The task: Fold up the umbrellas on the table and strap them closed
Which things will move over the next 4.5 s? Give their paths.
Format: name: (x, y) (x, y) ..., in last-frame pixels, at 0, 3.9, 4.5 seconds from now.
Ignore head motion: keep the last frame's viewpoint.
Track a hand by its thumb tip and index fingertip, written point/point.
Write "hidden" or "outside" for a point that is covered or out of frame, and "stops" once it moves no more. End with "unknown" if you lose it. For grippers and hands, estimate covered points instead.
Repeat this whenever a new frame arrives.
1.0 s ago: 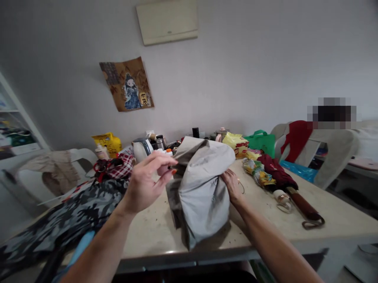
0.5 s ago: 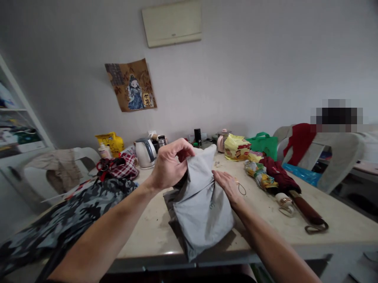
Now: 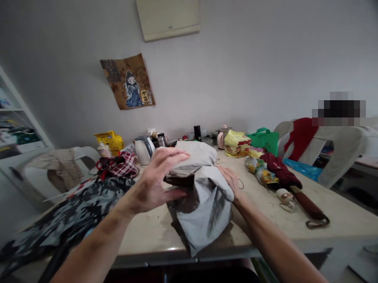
grey folding umbrella with wooden handle: (200, 197) (234, 169) (234, 175)
left hand: (187, 183)/(189, 167) (175, 196)/(179, 193) (188, 195)/(190, 189)

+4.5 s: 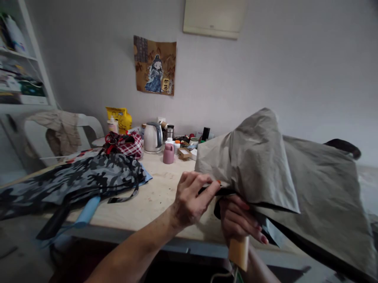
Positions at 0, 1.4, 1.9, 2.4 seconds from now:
grey folding umbrella with wooden handle: (266, 181) (248, 182) (255, 182) (252, 178)
left hand: (214, 188)/(220, 184) (238, 190)/(237, 192) (220, 186)/(219, 181) (217, 186)/(217, 186)
right hand: (244, 209)/(252, 210) (231, 214)/(225, 214) (249, 209)/(244, 216) unknown

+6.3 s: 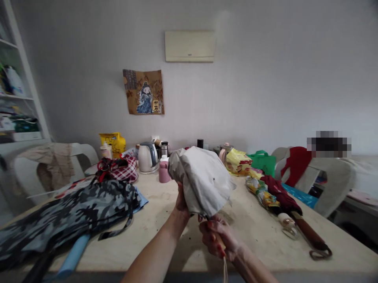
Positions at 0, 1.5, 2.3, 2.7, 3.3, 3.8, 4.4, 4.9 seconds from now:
grey folding umbrella with wooden handle: (202, 182) (221, 198) (227, 191) (225, 195) (222, 200) (218, 206) (219, 202) (221, 204)
left hand: (181, 182)/(204, 185) (219, 204)/(214, 188) (223, 207)/(209, 197) (233, 219)/(224, 223) (219, 194)/(194, 170) (204, 173)/(203, 176) (223, 189)/(199, 165) (218, 209)/(228, 211)
right hand: (210, 225)/(204, 223) (227, 150)/(228, 151) (243, 176)/(239, 174) (238, 174)/(237, 172) (225, 175)/(230, 171) (219, 179)/(223, 175) (218, 177)/(222, 173) unknown

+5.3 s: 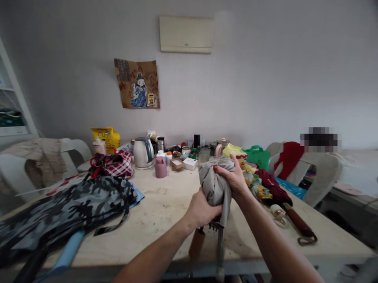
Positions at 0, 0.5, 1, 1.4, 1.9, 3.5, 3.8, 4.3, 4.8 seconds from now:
grey folding umbrella with wooden handle: (215, 193) (216, 189) (218, 184) (210, 180) (215, 181) (212, 188) (208, 193) (209, 188) (212, 188)
left hand: (225, 206)/(217, 190) (221, 203)/(220, 197) (222, 203)/(218, 188) (213, 200)/(210, 195) unknown
right hand: (217, 166)/(229, 153) (223, 166)/(229, 153) (225, 159)/(227, 154) (223, 161)/(219, 154) (217, 164)/(222, 160) (214, 170)/(215, 168) (206, 175)/(208, 171) (211, 169)/(213, 168) (209, 172)/(213, 169)

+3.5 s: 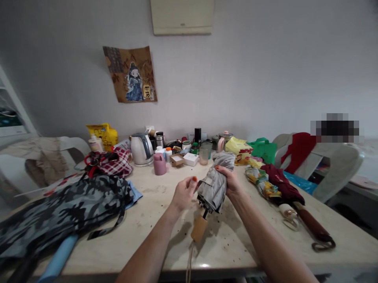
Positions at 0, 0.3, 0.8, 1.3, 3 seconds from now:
grey folding umbrella with wooden handle: (213, 189) (208, 194) (210, 189) (213, 189) (191, 176)
left hand: (197, 178)/(200, 184) (216, 205)/(214, 187) (214, 205)/(213, 189) (220, 208)/(210, 174) (193, 197)/(192, 169)
right hand: (215, 168)/(217, 166) (205, 174)/(209, 169) (211, 168)/(213, 165) (209, 171)/(214, 167) (201, 174)/(204, 181)

